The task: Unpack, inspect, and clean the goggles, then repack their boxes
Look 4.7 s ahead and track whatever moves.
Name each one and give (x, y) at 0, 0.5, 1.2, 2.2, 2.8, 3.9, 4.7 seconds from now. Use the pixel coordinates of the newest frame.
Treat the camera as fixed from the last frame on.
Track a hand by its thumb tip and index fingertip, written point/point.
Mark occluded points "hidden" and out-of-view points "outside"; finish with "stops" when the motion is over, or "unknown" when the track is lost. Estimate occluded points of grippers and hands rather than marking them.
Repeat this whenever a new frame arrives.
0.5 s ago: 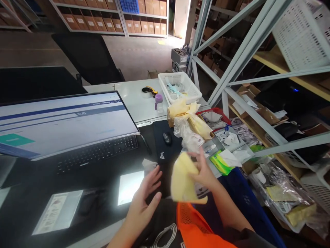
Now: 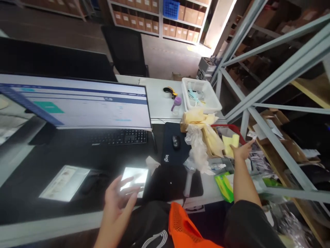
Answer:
silver goggles box: (135, 182) (135, 182) (135, 182) (139, 197) (135, 196) stops
white printed label: (252, 135) (178, 150) (122, 208) (146, 208) (138, 200) (141, 194) (140, 192)
left hand: (135, 191)/(123, 177) (134, 202)/(132, 194) (114, 215)/(108, 205) (126, 205)/(147, 179) (125, 217)/(127, 233) (133, 202)/(136, 215) (133, 201)/(135, 213)
right hand: (230, 145)/(255, 142) (190, 154)/(189, 150) (130, 202)/(134, 199) (150, 193)/(153, 197) (146, 191)/(148, 193) (144, 179)/(148, 182) (144, 179)/(147, 183)

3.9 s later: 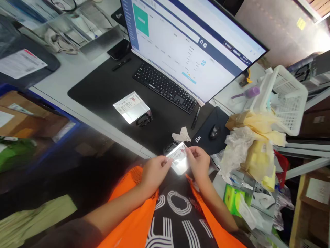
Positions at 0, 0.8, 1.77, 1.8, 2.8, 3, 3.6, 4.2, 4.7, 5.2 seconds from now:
silver goggles box: (179, 159) (179, 159) (178, 160) (178, 160) (174, 160) (176, 159) (184, 163) (150, 151) (145, 147) (153, 148)
left hand: (172, 159)/(168, 168) (171, 157)/(168, 167) (171, 164)/(174, 148) (170, 165)/(174, 149) (168, 159)/(176, 147) (169, 160)/(177, 146) (187, 181)/(198, 149) (135, 150)/(141, 133) (135, 154)/(133, 134) (136, 151)/(142, 138)
right hand: (187, 148)/(187, 152) (187, 147)/(186, 152) (181, 157)/(184, 143) (180, 158)/(183, 143) (171, 165)/(181, 146) (173, 164)/(189, 147) (172, 167)/(199, 157) (160, 162)/(170, 145) (161, 143)/(161, 142) (170, 146)/(170, 148)

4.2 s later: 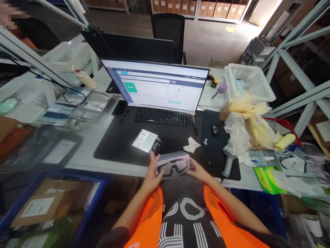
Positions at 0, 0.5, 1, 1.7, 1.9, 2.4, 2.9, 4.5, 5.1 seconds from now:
silver goggles box: (173, 165) (168, 166) (174, 164) (185, 165) (187, 166) (188, 165) (188, 165) (186, 163) (180, 165)
left hand: (162, 170)/(160, 155) (163, 176)/(154, 161) (162, 174)/(162, 160) (168, 169)/(170, 159) (169, 167)/(172, 159) (169, 166)/(173, 158) (169, 165)/(173, 158) (169, 170)/(169, 149) (125, 146)/(124, 142)
right hand: (186, 173)/(186, 156) (178, 157)/(178, 157) (187, 156)/(188, 158) (203, 155)/(202, 157) (206, 158)/(206, 161) (210, 153)/(210, 158) (214, 153)/(214, 157) (217, 151)/(218, 155) (204, 154)/(201, 149)

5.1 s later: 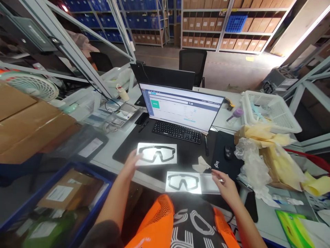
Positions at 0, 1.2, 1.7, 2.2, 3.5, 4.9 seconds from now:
silver goggles box with red-marked label: (157, 154) (184, 174) (188, 175) (170, 181) (187, 213) (171, 211)
black goggles case: hidden (211, 172) (219, 172) (193, 175) (238, 209) (233, 219)
left hand: (143, 153)/(142, 149) (163, 174)/(166, 168) (166, 176)/(170, 168) unknown
right hand: (214, 176)/(211, 171) (214, 165)/(212, 170) (223, 164)/(222, 170) (198, 194)/(198, 165) (251, 230)/(231, 181) (259, 239)/(244, 191)

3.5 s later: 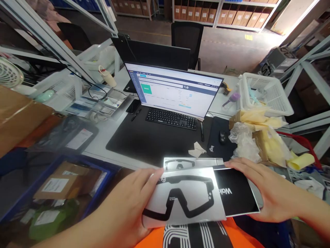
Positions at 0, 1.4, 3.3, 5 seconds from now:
silver goggles box with red-marked label: (185, 197) (165, 197) (140, 143) (150, 141)
black goggles case: (235, 191) (229, 200) (169, 138) (136, 141)
left hand: (156, 211)/(166, 172) (140, 205)/(151, 170) (163, 147)/(162, 133) (128, 140)/(139, 136)
right hand: (244, 207)/(228, 166) (251, 214)/(240, 173) (175, 137)/(177, 141) (159, 133)/(161, 133)

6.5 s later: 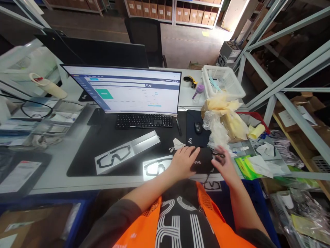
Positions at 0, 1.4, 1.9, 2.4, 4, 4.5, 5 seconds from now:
silver goggles box: (157, 168) (167, 166) (168, 166) (168, 166) (183, 161) (187, 160) (191, 159)
black goggles case: (201, 161) (189, 161) (189, 160) (188, 160) hidden hidden hidden
crumpled clear plastic wrap: (217, 130) (217, 130) (217, 130) (217, 130) (217, 130) (212, 130) (206, 131)
left hand: (195, 169)/(200, 149) (157, 177)/(152, 159) (157, 174)/(153, 159) (157, 174)/(153, 159) (178, 170)/(188, 157) (182, 169)/(193, 156) (188, 163)/(188, 155)
right hand: (213, 159)/(221, 145) (195, 158)/(198, 157) (195, 160)/(199, 162) (198, 159)/(201, 156) (196, 170)/(194, 158) unknown

